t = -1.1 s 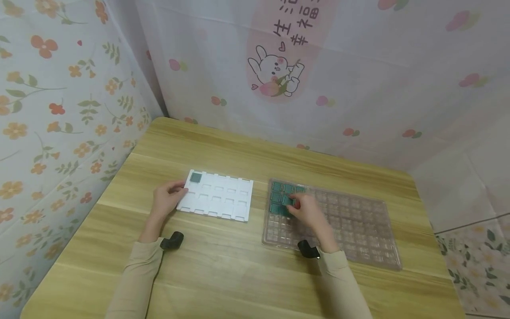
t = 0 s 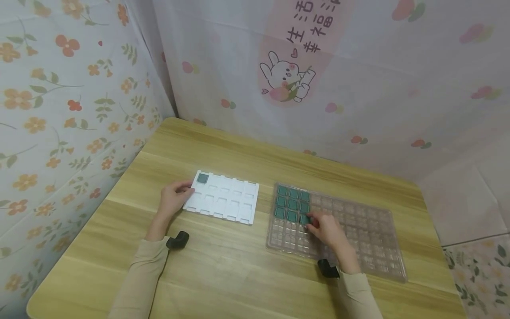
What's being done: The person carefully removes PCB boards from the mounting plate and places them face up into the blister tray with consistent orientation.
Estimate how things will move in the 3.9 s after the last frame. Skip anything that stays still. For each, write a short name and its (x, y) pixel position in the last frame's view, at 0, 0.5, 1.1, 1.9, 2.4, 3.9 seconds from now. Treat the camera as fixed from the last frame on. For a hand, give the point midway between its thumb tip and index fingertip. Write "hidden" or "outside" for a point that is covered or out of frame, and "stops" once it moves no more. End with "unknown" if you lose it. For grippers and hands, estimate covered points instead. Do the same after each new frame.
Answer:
right hand: (310, 221) (305, 217) (277, 203) (225, 183) (210, 181) (204, 177)

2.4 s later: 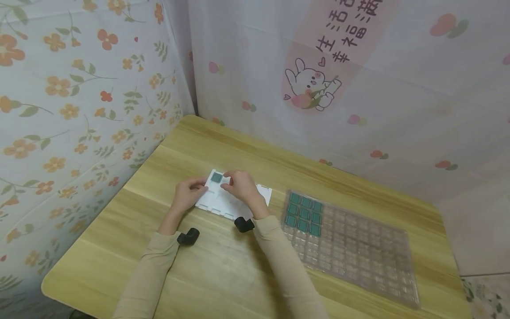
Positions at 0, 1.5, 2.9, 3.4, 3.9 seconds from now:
small green square PCB: (217, 177) (216, 177) (266, 190) (293, 209) (303, 228)
right hand: (225, 181) (219, 177) (268, 191) (293, 210) (306, 230)

